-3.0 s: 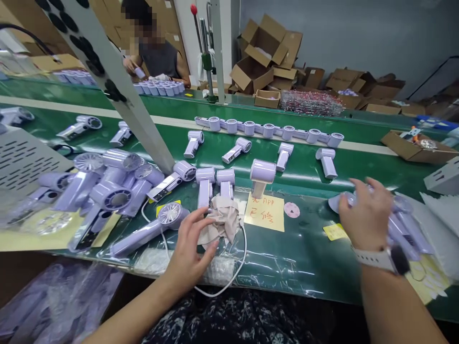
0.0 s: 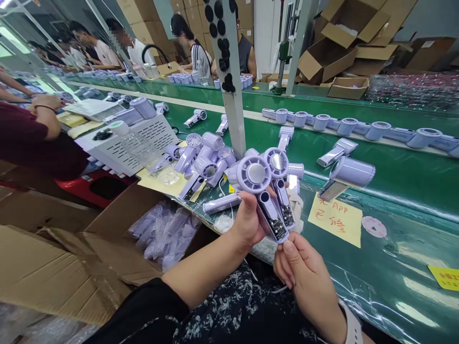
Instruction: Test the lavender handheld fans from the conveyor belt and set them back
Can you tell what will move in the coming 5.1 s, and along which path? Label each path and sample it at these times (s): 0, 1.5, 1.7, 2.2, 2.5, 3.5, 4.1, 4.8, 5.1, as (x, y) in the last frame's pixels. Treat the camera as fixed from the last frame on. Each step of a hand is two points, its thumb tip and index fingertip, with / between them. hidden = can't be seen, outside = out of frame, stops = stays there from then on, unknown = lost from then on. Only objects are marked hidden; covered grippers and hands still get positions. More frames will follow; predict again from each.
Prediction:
lavender handheld fan: (263, 194) (268, 235) (275, 236) (243, 221) (256, 218) (285, 209) (278, 198) (281, 203) (278, 203)
lavender handheld fan: (280, 183) (294, 237) (301, 238) (273, 217) (308, 210) (331, 223) (334, 227) (344, 229) (343, 228)
white wiping cloth: (296, 212) (316, 216) (319, 235) (301, 227) stops
white charging cable: (276, 290) (287, 275) stops
left hand: (244, 189)/(272, 198) (250, 214)/(278, 248) (260, 223)/(282, 255) (224, 210)/(255, 228) (257, 208)/(265, 194) (296, 234)/(290, 214) (292, 221)/(285, 207) (294, 220)/(288, 207) (292, 214)/(280, 202)
right hand: (285, 235)/(282, 259) (311, 212)/(313, 188) (303, 218)/(297, 193) (288, 203)/(302, 177) (297, 239)/(292, 220) (315, 236)/(310, 220) (324, 236)/(316, 223) (333, 234)/(321, 226) (334, 233)/(320, 226)

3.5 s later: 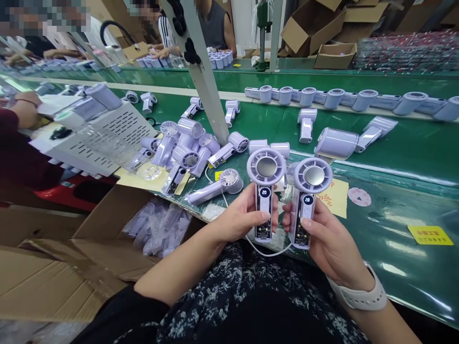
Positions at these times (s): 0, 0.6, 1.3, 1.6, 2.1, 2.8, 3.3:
lavender handheld fan: (265, 191) (258, 180) (261, 185) (260, 186) (282, 204) (280, 202) (291, 208)
lavender handheld fan: (308, 199) (312, 203) (320, 203) (317, 203) (326, 215) (343, 222) (338, 215)
left hand: (275, 215)/(272, 195) (271, 202)/(266, 189) (273, 201)/(269, 189) (273, 195)/(263, 184) (275, 201)/(273, 194) (283, 215)/(289, 198) (289, 224)/(288, 197)
right hand: (297, 214)/(293, 199) (306, 213)/(299, 201) (314, 210)/(304, 203) (316, 209)/(303, 203) (340, 210)/(310, 206) (361, 207)/(329, 210) (341, 200)/(327, 186)

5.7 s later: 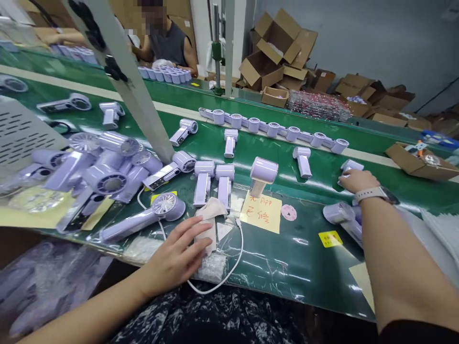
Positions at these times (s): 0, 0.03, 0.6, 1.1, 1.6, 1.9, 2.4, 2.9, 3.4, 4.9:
lavender handheld fan: (351, 169) (351, 167) (322, 160) (255, 183) (173, 201) (171, 206) (164, 207) (158, 216) (151, 236) (215, 223)
lavender handheld fan: (303, 161) (303, 161) (304, 159) (225, 224) (161, 213) (159, 214) (157, 217) (158, 228) (149, 237) hidden
white wiping cloth: (212, 220) (211, 220) (204, 224) (210, 243) stops
white charging cable: (222, 282) (222, 282) (222, 282) (222, 282) (217, 296) (195, 315) (196, 323) (192, 319) (209, 285) (209, 285)
left hand: (196, 243)/(207, 241) (196, 241)/(207, 239) (192, 236)/(200, 236) (221, 298)/(249, 211) (128, 218)/(186, 208) (100, 207)/(179, 211) (98, 210)/(177, 217) (88, 239)/(180, 230) (95, 223)/(166, 245) unknown
right hand: (339, 168)/(344, 165) (337, 164)/(341, 161) (306, 159)/(311, 164) (238, 266)/(248, 230) (226, 232)/(231, 236) (195, 267)/(200, 283) (189, 269)/(187, 288) (203, 250)/(203, 279) (219, 212)/(215, 210) (208, 243)/(213, 226)

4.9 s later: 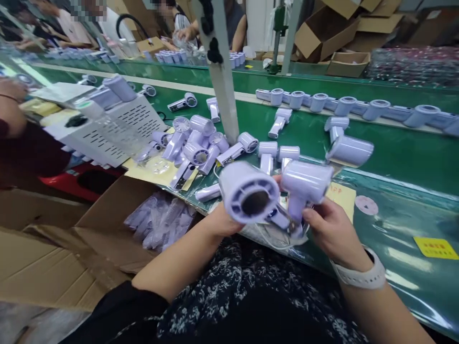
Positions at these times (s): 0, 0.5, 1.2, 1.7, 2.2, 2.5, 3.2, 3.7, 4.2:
lavender handheld fan: (303, 194) (345, 207) (329, 205) (337, 211) (332, 211) (329, 207) (333, 217) (344, 226) (353, 224)
lavender handheld fan: hidden (274, 188) (275, 192) (273, 181) (278, 191) (274, 189) (292, 203) (293, 209) (298, 211)
right hand: (292, 211)/(287, 199) (330, 216)/(323, 206) (324, 220)/(310, 208) (326, 225)/(316, 210) (323, 220)/(314, 211) (326, 216)/(313, 209) (349, 207)/(318, 206) (352, 215)/(332, 229) (372, 217)/(344, 209)

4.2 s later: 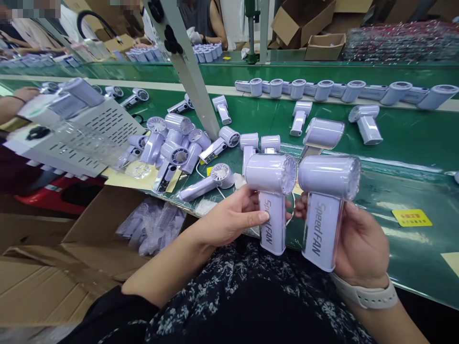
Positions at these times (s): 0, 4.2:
left hand: (275, 217)/(277, 189) (329, 243)/(330, 174)

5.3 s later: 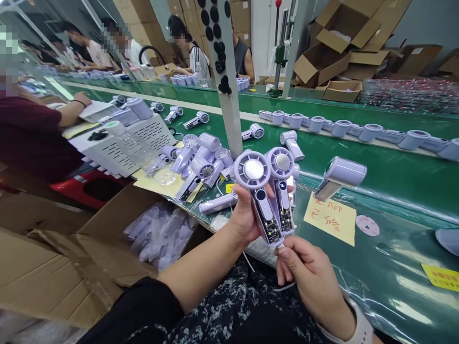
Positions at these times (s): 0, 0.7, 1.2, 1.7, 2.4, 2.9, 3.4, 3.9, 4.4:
lavender handheld fan: (282, 186) (276, 188) (277, 191) (321, 217) (338, 220) (330, 224) stops
lavender handheld fan: (259, 194) (251, 196) (256, 202) (268, 203) (282, 204) (276, 204) (278, 202) (277, 202) (278, 206)
white charging cable: (282, 288) (274, 284) (282, 285) (285, 273) stops
left hand: (238, 183)/(271, 200) (229, 184)/(265, 203) (234, 196)/(270, 201) unknown
right hand: (273, 240)/(277, 264) (281, 235)/(283, 262) (290, 234)/(284, 252) (295, 241)/(296, 220) (329, 233)/(320, 221) (325, 233)/(316, 225) (326, 232)/(314, 226) (325, 233)/(314, 228) (325, 238)/(313, 231)

